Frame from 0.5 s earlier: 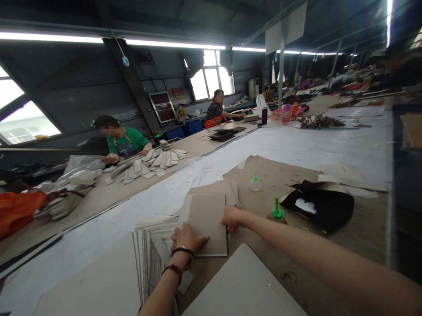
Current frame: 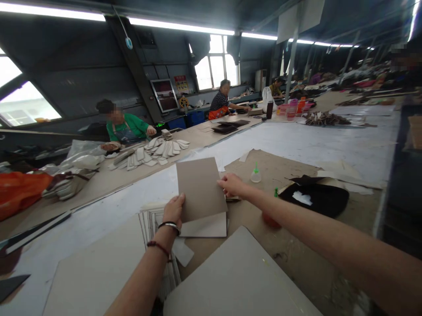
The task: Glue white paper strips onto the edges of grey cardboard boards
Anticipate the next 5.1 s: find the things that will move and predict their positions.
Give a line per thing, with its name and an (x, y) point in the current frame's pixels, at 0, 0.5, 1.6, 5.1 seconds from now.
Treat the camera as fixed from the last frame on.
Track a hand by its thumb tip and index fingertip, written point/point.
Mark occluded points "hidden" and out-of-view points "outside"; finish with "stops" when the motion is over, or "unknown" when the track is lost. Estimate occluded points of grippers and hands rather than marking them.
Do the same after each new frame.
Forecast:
grey cardboard board: (200, 189) (221, 292) outside outside
left hand: (187, 190)/(188, 194) (187, 235)/(191, 238) outside outside
right hand: (215, 180)/(219, 187) (284, 248)/(275, 240) outside outside

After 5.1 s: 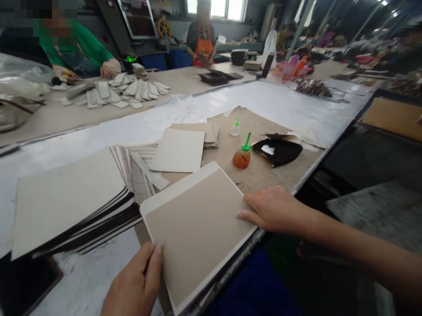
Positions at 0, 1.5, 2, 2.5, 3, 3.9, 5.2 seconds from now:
grey cardboard board: (198, 233) (198, 231) (199, 233) (202, 228) (202, 226) (200, 228) (195, 224)
left hand: (159, 250)/(159, 263) (162, 250)/(163, 255) (162, 249)/(161, 265) (162, 252)/(157, 270) (160, 252)/(158, 270) (165, 256)/(195, 236) (188, 243)/(187, 218)
right hand: (239, 212)/(254, 211) (240, 213)/(254, 211) (240, 212)/(254, 211) (239, 214)/(255, 211) (238, 214)/(255, 212) (239, 217)/(253, 209) (191, 234)/(184, 201)

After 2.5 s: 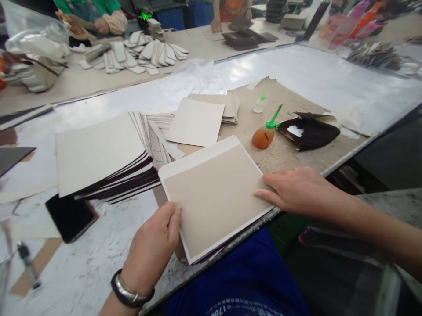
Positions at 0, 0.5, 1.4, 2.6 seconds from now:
grey cardboard board: (216, 198) (216, 196) (214, 198) (209, 194)
left hand: (178, 212)/(174, 226) (176, 212)/(174, 226) (180, 216)/(209, 204) (202, 209)/(202, 187)
right hand: (256, 191)/(272, 191) (254, 190)/(272, 192) (256, 193)/(271, 189) (206, 201)/(200, 171)

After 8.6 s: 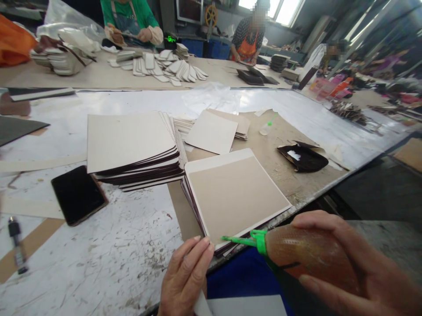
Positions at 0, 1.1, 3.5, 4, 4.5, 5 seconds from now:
orange glue bottle with green nozzle: (310, 257) (337, 247) (290, 161) (281, 168) stops
white paper strip: (202, 305) hidden hidden hidden (265, 219) (253, 208)
right hand: (302, 275)/(294, 228) (331, 257)/(327, 220) (293, 159)/(299, 153) (291, 176)/(299, 165) (309, 196)/(294, 216) (291, 193)/(291, 202)

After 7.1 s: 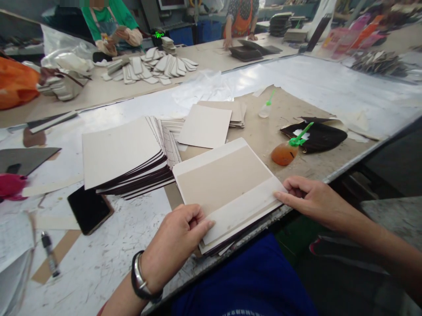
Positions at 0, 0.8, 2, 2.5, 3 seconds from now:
right hand: (276, 194)/(289, 200) (277, 194)/(288, 200) (285, 195)/(296, 199) (285, 195)/(296, 199) (294, 186)/(293, 186)

